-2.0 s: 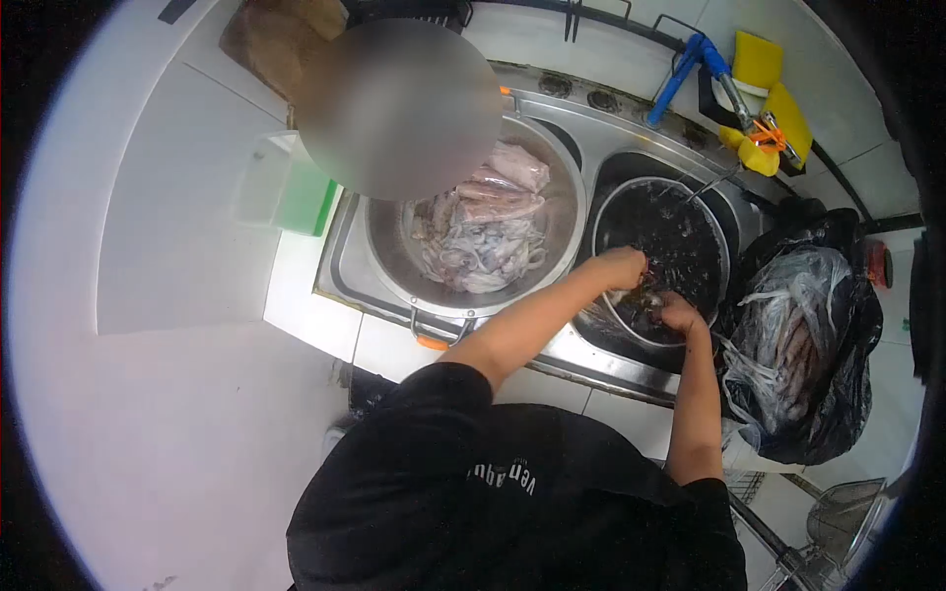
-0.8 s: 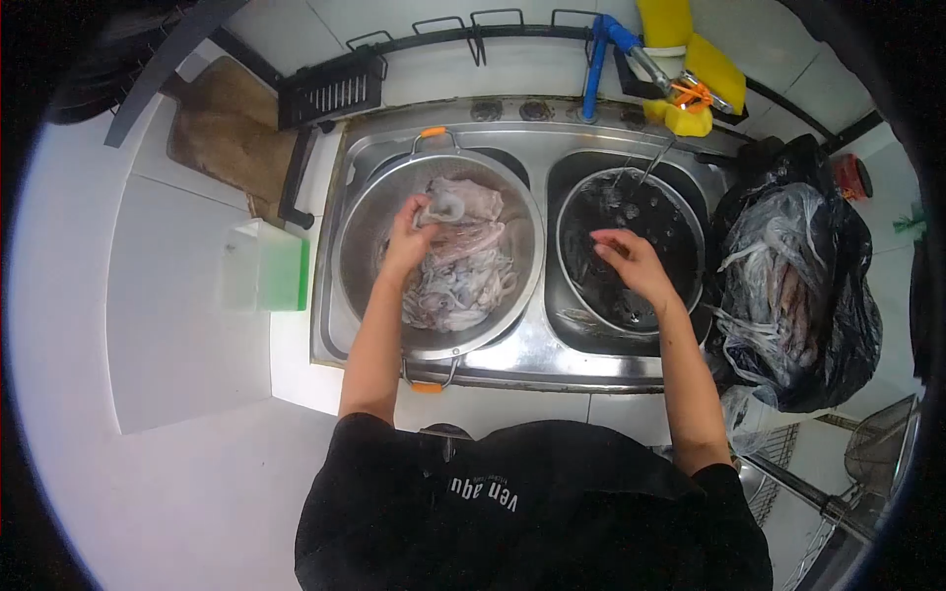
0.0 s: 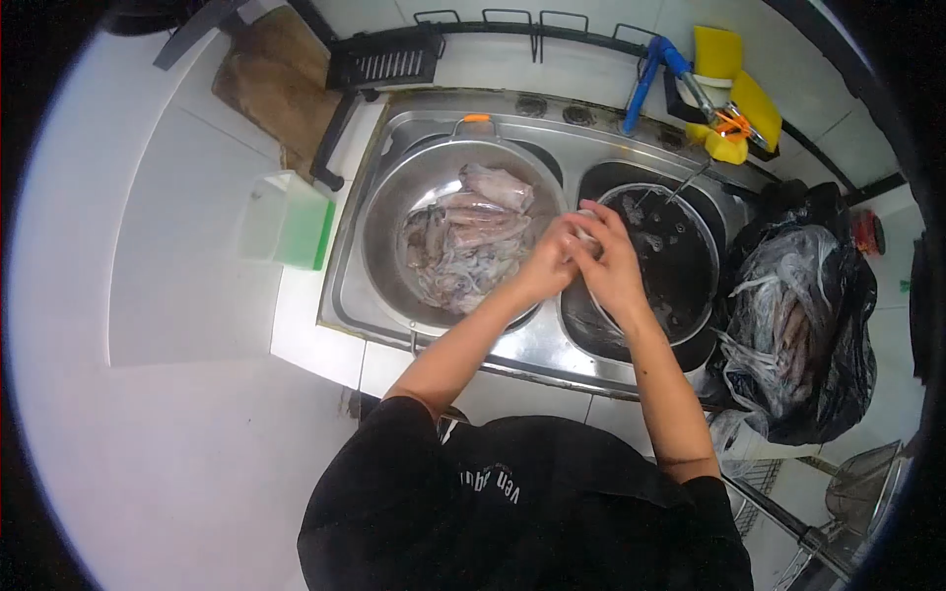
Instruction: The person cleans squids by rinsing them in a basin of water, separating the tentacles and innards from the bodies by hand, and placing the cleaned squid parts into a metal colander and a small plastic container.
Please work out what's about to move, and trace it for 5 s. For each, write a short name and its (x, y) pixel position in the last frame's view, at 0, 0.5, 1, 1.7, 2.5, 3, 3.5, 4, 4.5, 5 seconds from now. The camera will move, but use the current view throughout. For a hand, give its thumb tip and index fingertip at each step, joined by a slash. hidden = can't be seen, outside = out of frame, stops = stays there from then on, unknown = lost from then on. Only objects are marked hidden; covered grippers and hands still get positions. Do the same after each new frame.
pale pink squid tube: (585, 228) (509, 184) (431, 194) hidden hidden hidden hidden hidden hidden hidden
pale pink squid tube: (432, 233) (432, 233) (434, 221) (525, 219) (524, 192) hidden hidden hidden hidden hidden
pale pink squid tube: (498, 186) (498, 186) (498, 186) hidden hidden (491, 186) (508, 179) (589, 191) (668, 210) (658, 186)
left hand: (579, 254)/(587, 234) (493, 202)/(491, 181) (444, 232)/(417, 213) (507, 190)/(529, 188) (525, 202)/(521, 172) (521, 203)/(518, 199) (511, 174)/(511, 171) (585, 228)/(588, 218) (654, 155)/(663, 173) (649, 156)/(661, 160)
right hand: (566, 246)/(570, 215) (579, 250)/(578, 237) (590, 261)/(586, 253) (550, 271)/(537, 246) (654, 269)/(655, 265) (633, 293)/(636, 287) (635, 247)/(647, 231) (580, 224)/(571, 214) (676, 198)/(668, 195) (669, 209)/(671, 206)

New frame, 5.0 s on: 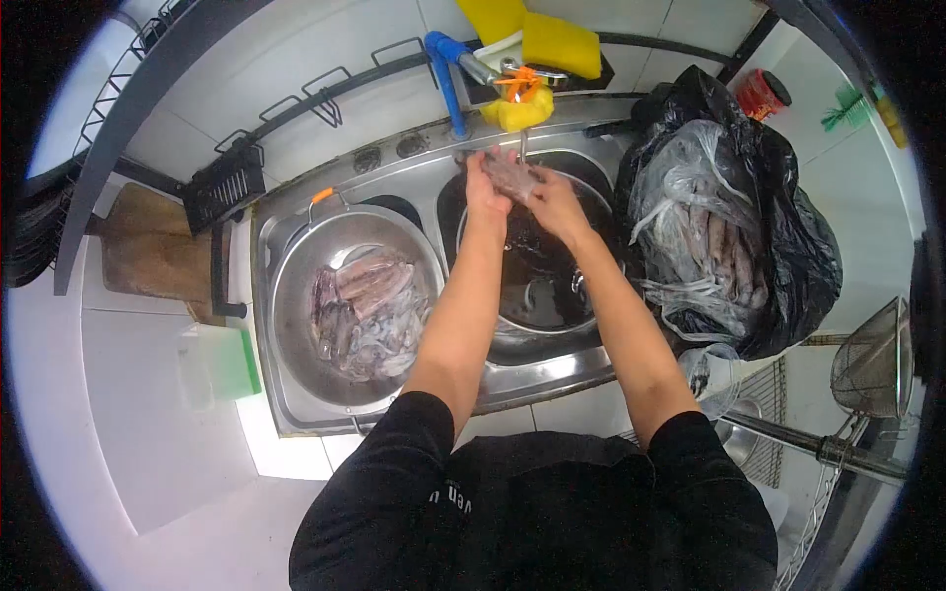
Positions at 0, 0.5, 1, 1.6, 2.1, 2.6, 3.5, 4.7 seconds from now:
pale pink squid tube: (506, 174) (520, 184) (521, 187) (485, 174) (520, 213) (508, 207) (367, 239) (357, 254)
left hand: (481, 152)/(497, 148) (507, 159)/(501, 156) (507, 161)/(494, 160) (464, 153)/(481, 151) (481, 201)/(519, 195) (503, 194)/(518, 194) (379, 231)/(356, 227) (588, 75)/(577, 62)
right hand: (526, 192)/(528, 187) (528, 200)/(525, 207) (541, 206)/(542, 208) (556, 350)/(570, 344) (526, 202)/(521, 210) (520, 197)/(521, 194) (534, 267)/(534, 264) (500, 191)/(498, 185)

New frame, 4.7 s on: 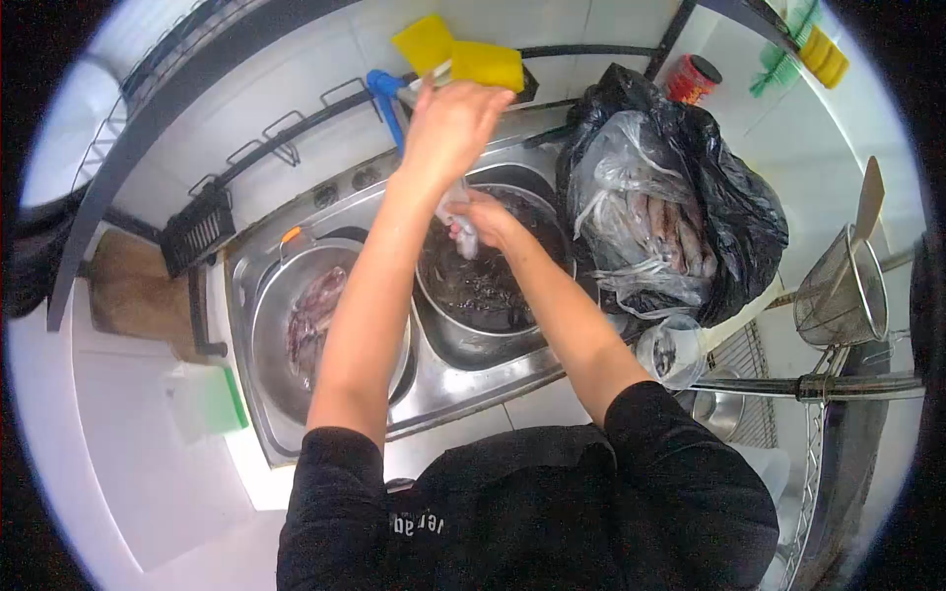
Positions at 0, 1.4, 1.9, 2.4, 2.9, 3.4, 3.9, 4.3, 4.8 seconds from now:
pinkish squid body: (461, 229) (469, 268) (455, 264) (443, 264) (440, 255) (436, 258) (448, 262) stops
left hand: (497, 90)/(490, 80) (418, 266)/(429, 254) (421, 266)/(426, 256) (414, 259)/(420, 251) (396, 248)/(410, 237) (394, 246)/(409, 237) (418, 234)/(427, 236) (401, 241)/(411, 237) (407, 243)/(422, 244)
right hand: (446, 208)/(444, 203) (491, 270)/(501, 260) (479, 277)/(473, 269) (469, 289)/(442, 278) (471, 285)/(459, 276) (471, 289)/(460, 271) (462, 306)/(447, 292) (455, 300)/(450, 291) (465, 291)/(461, 279)

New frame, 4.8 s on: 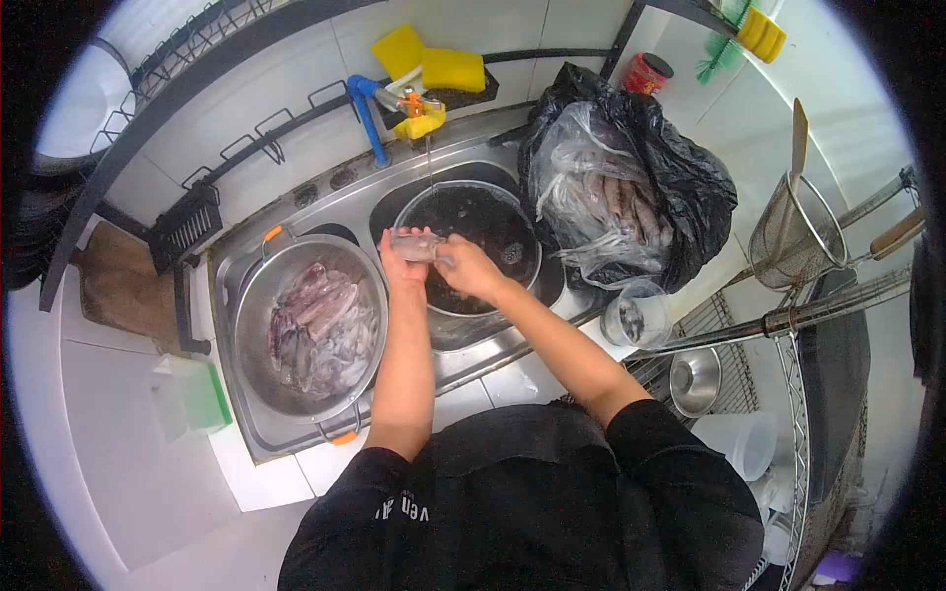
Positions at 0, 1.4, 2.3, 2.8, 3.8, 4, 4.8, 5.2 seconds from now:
pinkish squid body: (417, 248) (428, 262) (435, 265) (429, 264) (414, 262) stops
white squid head with tentacles: hidden (475, 259) (478, 259) (490, 251) (487, 246) (476, 251) (476, 237) (463, 233)
left hand: (383, 231)/(397, 231) (412, 243)/(413, 243) (415, 243)/(418, 241) (403, 244)/(405, 244) (478, 245)/(479, 218) (481, 247)/(485, 233) (481, 252)/(485, 242) (470, 227)/(477, 229)
right hand: (438, 268)/(434, 258) (459, 259)/(456, 249) (472, 267)/(475, 258) (492, 259)/(495, 247) (481, 242)/(479, 240) (476, 244)/(474, 240) (481, 214)/(473, 232) (477, 221)/(475, 216)

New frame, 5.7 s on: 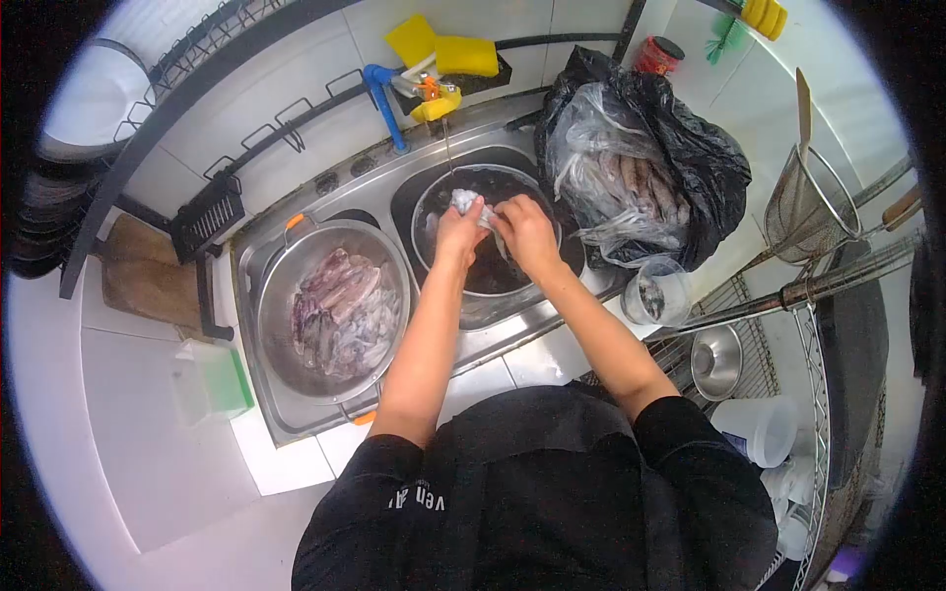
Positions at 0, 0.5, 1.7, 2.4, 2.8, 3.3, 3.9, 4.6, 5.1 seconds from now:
white squid head with tentacles: (471, 207) (478, 200) (491, 192) (485, 194) (485, 235) (481, 235) (478, 236) (472, 206) (482, 222)
small scrap of squid innards: hidden hidden hidden (604, 239) (662, 283) hidden hidden hidden hidden
left hand: (481, 199)/(479, 201) (491, 202)/(485, 206) (501, 187)/(501, 186) (493, 188)/(494, 187) (485, 239)/(490, 234) (472, 238)/(466, 243) (461, 242)/(459, 246) (470, 197)/(467, 195) (462, 246)/(459, 235)
right hand: (499, 217)/(500, 211) (500, 223)/(502, 219) (518, 215)/(504, 215) (619, 242)/(616, 253) (666, 284)/(670, 288) (509, 222)/(516, 221) (501, 189)/(498, 196) (472, 188)/(468, 212) (469, 200)/(477, 212)

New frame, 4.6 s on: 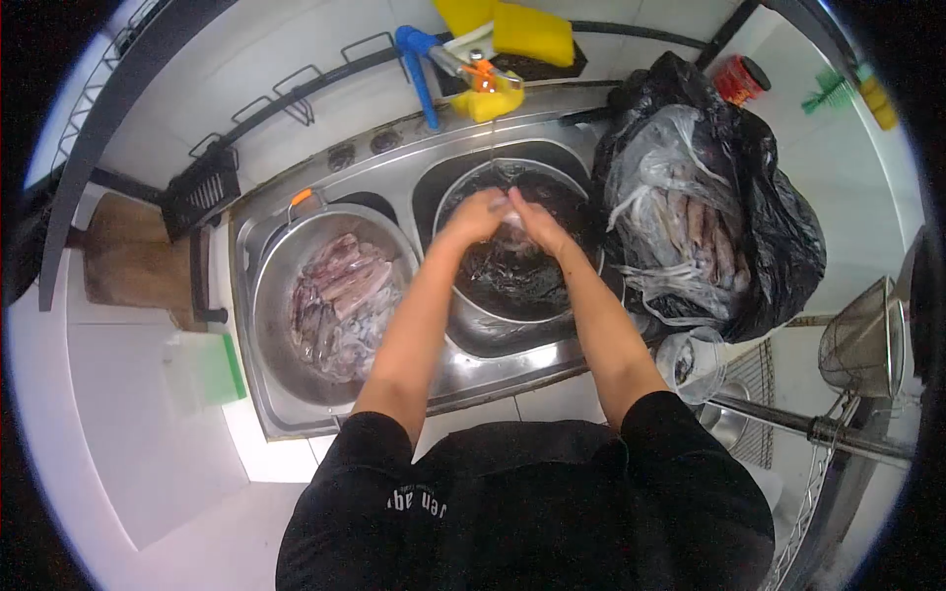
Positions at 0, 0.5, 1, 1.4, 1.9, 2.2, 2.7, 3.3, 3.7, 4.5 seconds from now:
pinkish squid body: hidden hidden hidden hidden hidden hidden hidden (514, 247) (486, 226) (474, 224)
white squid head with tentacles: (508, 216) (516, 230) (512, 257) (487, 270) (475, 269) (455, 222) (312, 335) hidden hidden hidden
left hand: (508, 206)/(505, 200) (489, 252)/(487, 236) (502, 275)/(490, 264) (463, 305)/(453, 291) (464, 277)/(458, 254) (448, 215)/(443, 201) (290, 338)/(297, 322) (494, 241)/(483, 229) (485, 218)/(492, 217) (481, 218)/(482, 219)
right hand: (512, 195)/(503, 220) (506, 207)/(513, 221) (510, 218)/(510, 221) (533, 201)/(536, 205) (513, 206)/(504, 221) (514, 187)/(526, 176) (505, 225)/(518, 217) (508, 225)/(502, 220) (519, 241)/(519, 236) (505, 244)/(507, 235)

